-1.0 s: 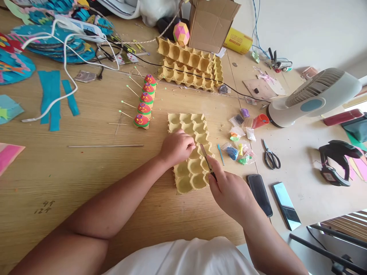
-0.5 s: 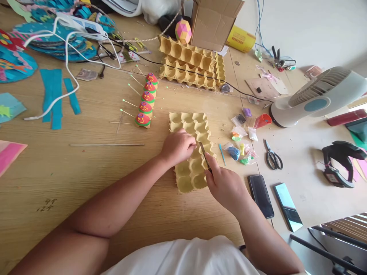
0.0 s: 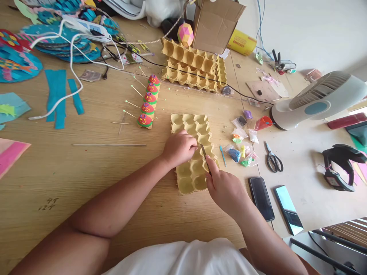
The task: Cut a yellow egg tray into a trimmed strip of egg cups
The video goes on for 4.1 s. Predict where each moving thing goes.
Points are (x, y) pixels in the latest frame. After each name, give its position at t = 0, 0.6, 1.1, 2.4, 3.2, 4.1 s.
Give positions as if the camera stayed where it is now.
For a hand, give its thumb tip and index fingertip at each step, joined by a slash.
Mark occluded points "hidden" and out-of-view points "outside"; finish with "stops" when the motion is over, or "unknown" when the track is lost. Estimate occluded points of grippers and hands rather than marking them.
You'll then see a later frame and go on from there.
red utility knife: (210, 170) (207, 165) (207, 167) (207, 165) (207, 167) (205, 162)

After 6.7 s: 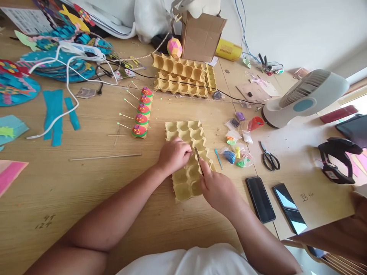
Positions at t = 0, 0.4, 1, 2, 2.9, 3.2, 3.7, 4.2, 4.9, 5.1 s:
red utility knife: (203, 171) (204, 172) (203, 171) (202, 168) (212, 177) (208, 176) (205, 176) (206, 176) (202, 171) (205, 173)
right hand: (201, 172)/(199, 157) (202, 173)/(200, 158) (202, 173)/(201, 159) (201, 170)/(200, 156) (211, 180)/(208, 164) (207, 179)/(204, 163) (205, 181)/(203, 164) (205, 181)/(204, 164) (203, 178)/(202, 162) (203, 176)/(202, 161)

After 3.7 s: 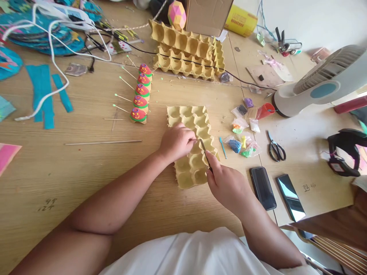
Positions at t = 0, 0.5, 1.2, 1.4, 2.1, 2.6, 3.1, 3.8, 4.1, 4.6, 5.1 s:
red utility knife: (210, 166) (210, 166) (207, 160) (209, 163) (207, 159) (206, 160) (207, 161) (208, 163) (209, 165) (206, 158) (210, 164)
right hand: (210, 171)/(208, 153) (210, 171)/(209, 154) (207, 168)/(207, 151) (208, 165)/(206, 150) stops

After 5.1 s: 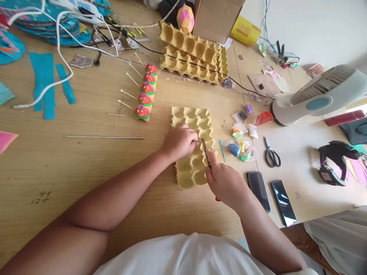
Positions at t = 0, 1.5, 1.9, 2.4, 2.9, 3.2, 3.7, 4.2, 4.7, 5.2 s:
right hand: (207, 164)/(206, 150) (206, 165)/(206, 151) (205, 165)/(205, 149) (208, 160)/(206, 146) (214, 170)/(211, 155) (213, 171)/(210, 156) (210, 172)/(209, 155) (206, 171)/(207, 156) (209, 170)/(208, 155) (212, 171)/(210, 154)

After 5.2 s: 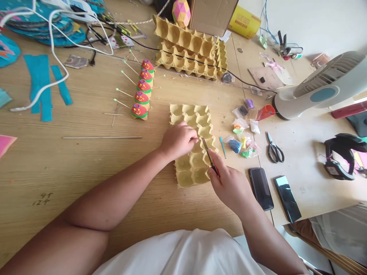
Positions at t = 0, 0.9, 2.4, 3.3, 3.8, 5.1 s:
red utility knife: (213, 166) (213, 166) (209, 162) (218, 164) (215, 164) (207, 157)
right hand: (213, 169)/(210, 152) (211, 168)/(208, 152) (206, 161)/(206, 145) (217, 153)/(209, 146) (213, 166)/(209, 149) (207, 160)/(206, 145)

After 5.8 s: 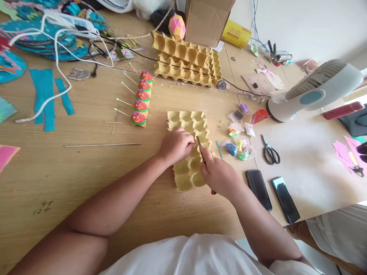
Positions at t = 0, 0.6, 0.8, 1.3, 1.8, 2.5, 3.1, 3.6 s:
yellow egg tray section: (190, 150) (190, 151) (190, 151) (192, 155) (189, 158) stops
red utility knife: (205, 163) (208, 169) (206, 163) (214, 160) (208, 160) (205, 163) (206, 161) (203, 162)
left hand: (193, 144)/(190, 148) (193, 144)/(190, 149) (194, 144)/(190, 149) (194, 142)/(193, 144) (188, 138)/(191, 136) (191, 141)/(189, 144) stops
right hand: (205, 166)/(203, 153) (205, 167)/(203, 154) (205, 162)/(202, 149) (212, 160)/(209, 146) (206, 162)/(204, 145) (203, 165)/(202, 148) (204, 164)/(204, 146) (202, 166)/(202, 148)

